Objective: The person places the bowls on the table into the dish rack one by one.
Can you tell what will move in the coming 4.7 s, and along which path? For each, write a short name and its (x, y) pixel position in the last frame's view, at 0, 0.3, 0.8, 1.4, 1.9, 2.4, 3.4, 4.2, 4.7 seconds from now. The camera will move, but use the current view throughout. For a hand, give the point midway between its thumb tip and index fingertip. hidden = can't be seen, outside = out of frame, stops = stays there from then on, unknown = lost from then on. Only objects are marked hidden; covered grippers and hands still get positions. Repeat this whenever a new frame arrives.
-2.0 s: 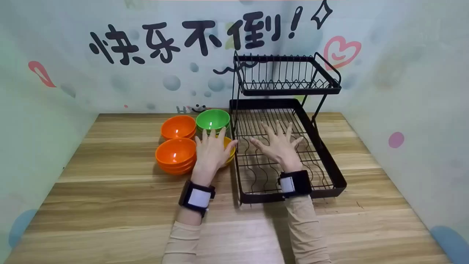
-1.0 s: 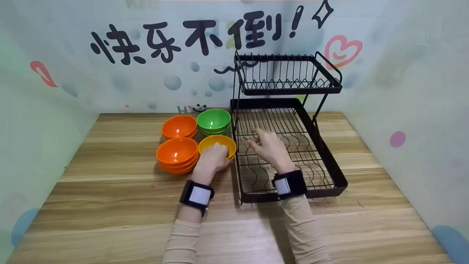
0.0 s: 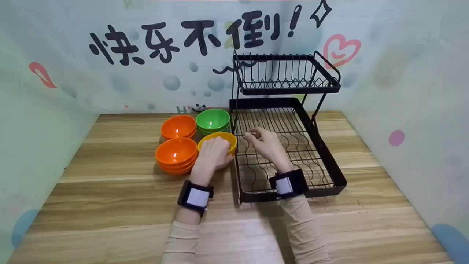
yellow bowl: (218, 141) (224, 133) (235, 125) (242, 123) (253, 121) (256, 123) (259, 129) (256, 134) (254, 135)
left hand: (226, 149) (232, 142) (245, 138) (245, 134) (235, 147) (236, 156) stops
right hand: (246, 127) (247, 123) (246, 123) (252, 119) (259, 119) (258, 121) (258, 128) (255, 132) (254, 133)

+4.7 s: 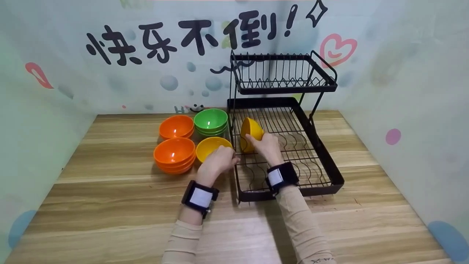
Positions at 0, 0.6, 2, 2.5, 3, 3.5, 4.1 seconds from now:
yellow bowl: (213, 148) (213, 148) (214, 150) (218, 139) (232, 126) (241, 124) (249, 120)
left hand: (235, 157) (234, 153) (218, 157) (221, 150) (235, 141) (241, 139) (239, 132)
right hand: (252, 132) (255, 126) (254, 124) (253, 119) (251, 115) (253, 115) (258, 113)

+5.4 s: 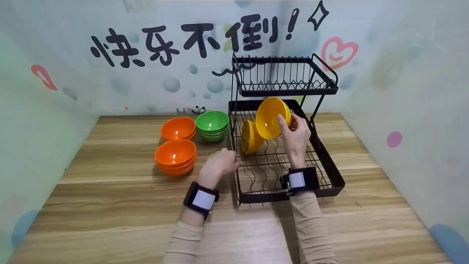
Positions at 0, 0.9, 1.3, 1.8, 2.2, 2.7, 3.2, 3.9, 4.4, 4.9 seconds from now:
yellow bowl: (273, 118) (280, 119) (280, 119) (280, 122) (278, 125) (277, 127) (274, 129) (268, 133) (266, 134) (265, 135)
right hand: (282, 110) (287, 111) (287, 112) (285, 113) (283, 116) (279, 118) (275, 121) (269, 125) (266, 128) (265, 129)

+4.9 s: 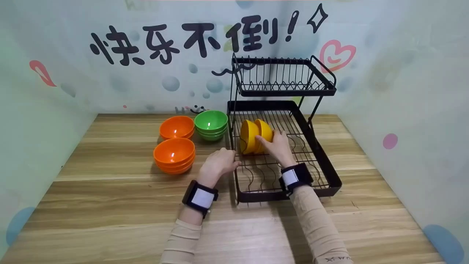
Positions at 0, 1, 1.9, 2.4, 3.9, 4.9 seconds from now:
left hand: (235, 158) (234, 158) (226, 117) (226, 116) (219, 124) (218, 124)

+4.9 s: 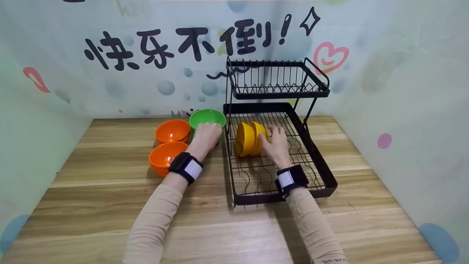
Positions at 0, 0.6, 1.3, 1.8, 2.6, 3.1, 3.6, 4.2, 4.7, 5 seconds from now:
green bowl: (207, 120) (211, 122) (228, 126) (244, 125) (256, 125) (262, 123) (278, 118) (286, 121) (284, 124) (280, 128)
left hand: (214, 127) (217, 130) (228, 138) (244, 138) (256, 137) (243, 133) (229, 147) stops
right hand: (263, 125) (263, 125) (262, 122) (262, 118) (268, 116) (273, 115) (289, 111) (294, 113) (289, 114) (284, 118)

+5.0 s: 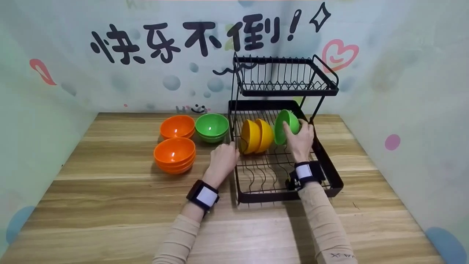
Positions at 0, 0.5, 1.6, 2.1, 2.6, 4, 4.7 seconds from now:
green bowl: (286, 127) (282, 130) (275, 134) stops
green bowl: (212, 125) (212, 125) (212, 125) (213, 122) (213, 122) (214, 117) (222, 118)
left hand: (234, 144) (234, 144) (234, 143) (220, 128) (219, 128) (217, 123) (222, 127)
right hand: (290, 116) (284, 119) (275, 123) (276, 122) (279, 119) (281, 117) (278, 115)

